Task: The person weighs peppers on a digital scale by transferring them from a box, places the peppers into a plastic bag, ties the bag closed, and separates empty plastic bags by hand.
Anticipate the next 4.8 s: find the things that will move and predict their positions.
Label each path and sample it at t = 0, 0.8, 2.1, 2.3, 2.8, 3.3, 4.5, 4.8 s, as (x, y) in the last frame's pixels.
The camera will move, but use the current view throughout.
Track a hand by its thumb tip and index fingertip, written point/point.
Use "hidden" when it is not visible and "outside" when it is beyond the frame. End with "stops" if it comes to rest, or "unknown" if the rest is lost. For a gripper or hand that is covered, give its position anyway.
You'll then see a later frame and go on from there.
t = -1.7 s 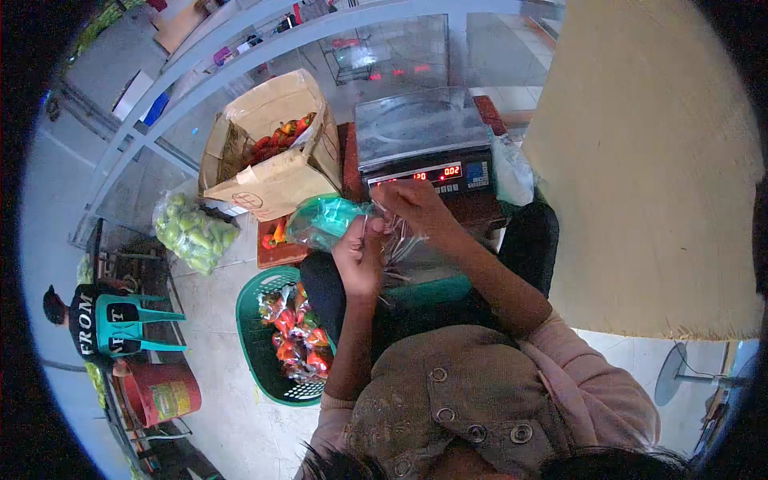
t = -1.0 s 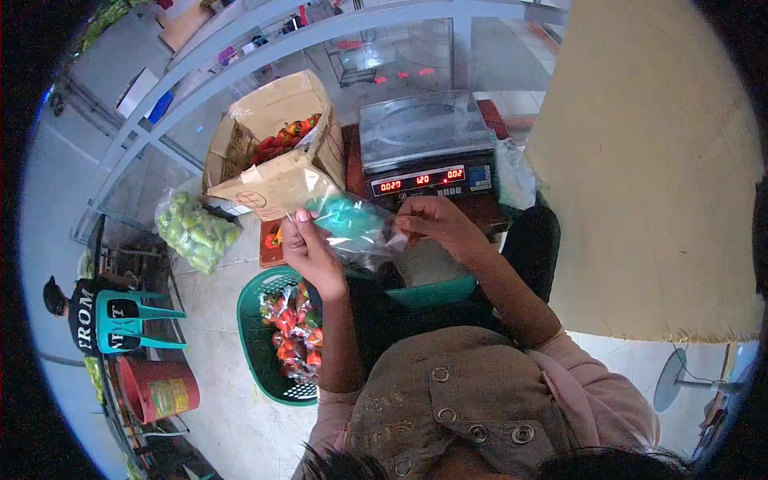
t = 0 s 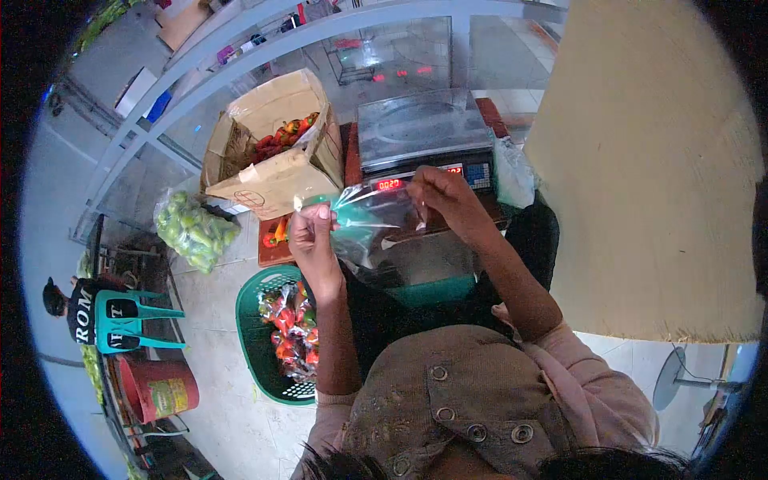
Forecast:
clear plastic bag: (372, 221) (388, 239) (407, 249) (407, 251) (410, 248) (409, 232) (410, 243) (407, 240)
left hand: (323, 209)/(328, 214) (333, 211)/(347, 223) (372, 217)/(373, 231) (369, 214)/(374, 229) (377, 216)/(382, 221) (375, 214)/(379, 225) (370, 203)/(375, 201) (369, 201)/(374, 209)
right hand: (411, 191)/(420, 198) (377, 221)/(375, 219) (390, 191)/(392, 196) (389, 196)/(394, 198) (387, 191)/(390, 196) (400, 164)/(402, 178) (381, 206)/(396, 201) (385, 196)/(392, 201)

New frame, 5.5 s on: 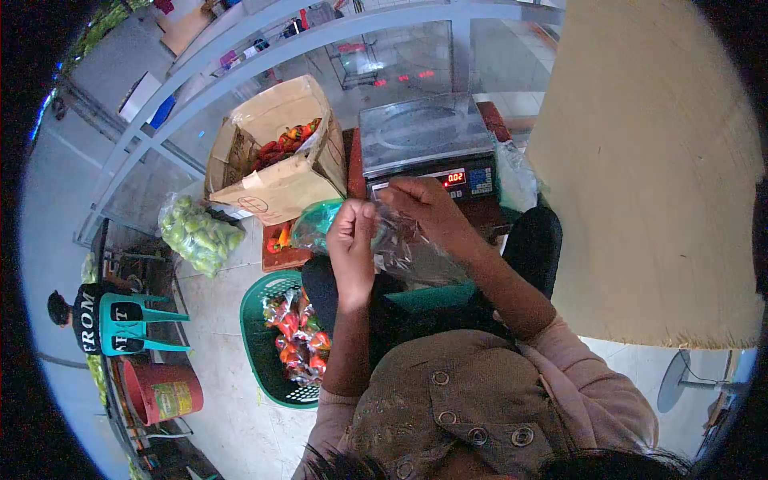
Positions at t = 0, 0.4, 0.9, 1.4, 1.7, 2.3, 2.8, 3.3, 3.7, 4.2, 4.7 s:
clear plastic bag: (406, 242) (412, 244) (402, 239) (399, 238) (393, 232) (369, 227) (363, 223) (372, 228) (363, 219) (416, 241) (423, 244)
left hand: (368, 206)/(374, 220) (369, 205)/(370, 218) (340, 196)/(346, 207) (329, 198)/(334, 206) (324, 198)/(331, 207) (285, 209)/(291, 214) (279, 214)/(285, 222) (289, 213)/(293, 216) (293, 212)/(286, 204) (386, 208)/(381, 204) (383, 203)/(383, 202)
right hand: (384, 201)/(391, 208) (390, 199)/(394, 202) (391, 201)/(395, 203) (397, 191)/(405, 203) (400, 188)/(419, 196) (422, 180)/(428, 189) (419, 165)/(426, 189) (403, 178)/(413, 183) (401, 178)/(408, 181) (394, 194)/(406, 205) (396, 200)/(406, 205)

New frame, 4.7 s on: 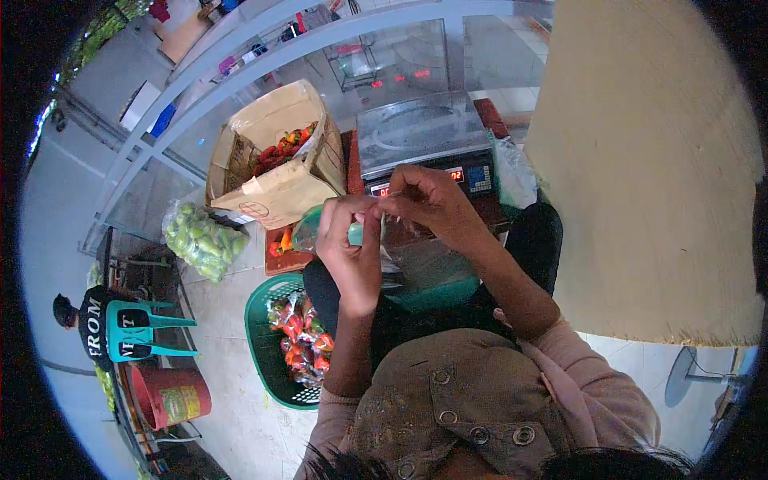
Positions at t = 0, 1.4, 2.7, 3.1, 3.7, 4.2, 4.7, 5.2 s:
clear plastic bag: (414, 245) (399, 251) (362, 228) (400, 225) (389, 246) (397, 252) (389, 244) (411, 234)
left hand: (373, 205)/(373, 205) (351, 196)/(356, 202) (247, 216)/(256, 226) (315, 207)/(323, 215) (365, 208)/(361, 213) (362, 214)/(372, 220) (367, 222)/(372, 225) (407, 234)/(403, 233)
right hand: (386, 201)/(397, 206) (393, 206)/(400, 209) (435, 161)/(441, 166) (466, 162)/(472, 149) (381, 208)/(386, 195) (388, 204)/(392, 203) (389, 224)/(401, 219) (423, 206)/(425, 205)

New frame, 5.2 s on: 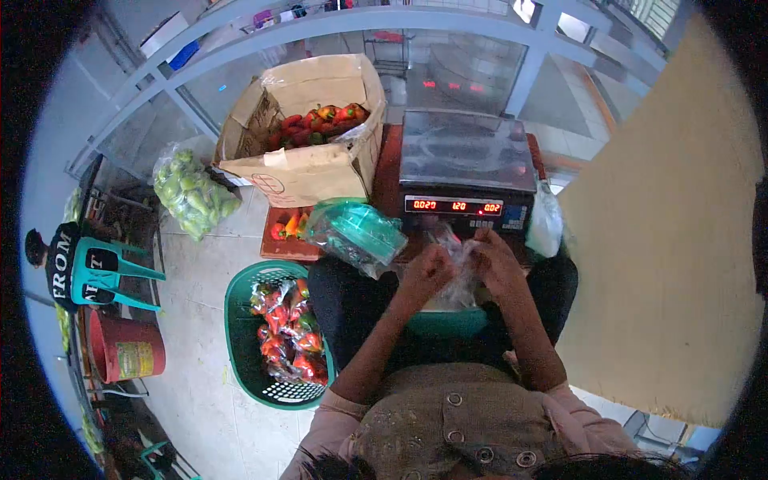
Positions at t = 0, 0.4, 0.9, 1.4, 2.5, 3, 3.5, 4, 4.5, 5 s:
clear plastic bag: (455, 266) (452, 252) (449, 261) (429, 261) (448, 260) (482, 270) (456, 265) (462, 271) (473, 264) (448, 260)
left hand: (453, 267)/(447, 263) (435, 240)/(429, 239) (430, 251)/(432, 250) (413, 258)/(407, 261) (429, 267)/(418, 275) (448, 275)/(451, 266) (437, 259)/(442, 250) (433, 268)/(430, 267) (446, 274)/(446, 268) (420, 264)/(413, 270)
right hand: (474, 240)/(475, 239) (462, 245)/(466, 237) (471, 246)/(474, 242) (447, 266)/(452, 250) (462, 268)/(475, 232) (509, 255)/(517, 242) (487, 265)/(493, 249) (487, 271)/(490, 253) (504, 250)/(509, 239) (477, 254)/(486, 243)

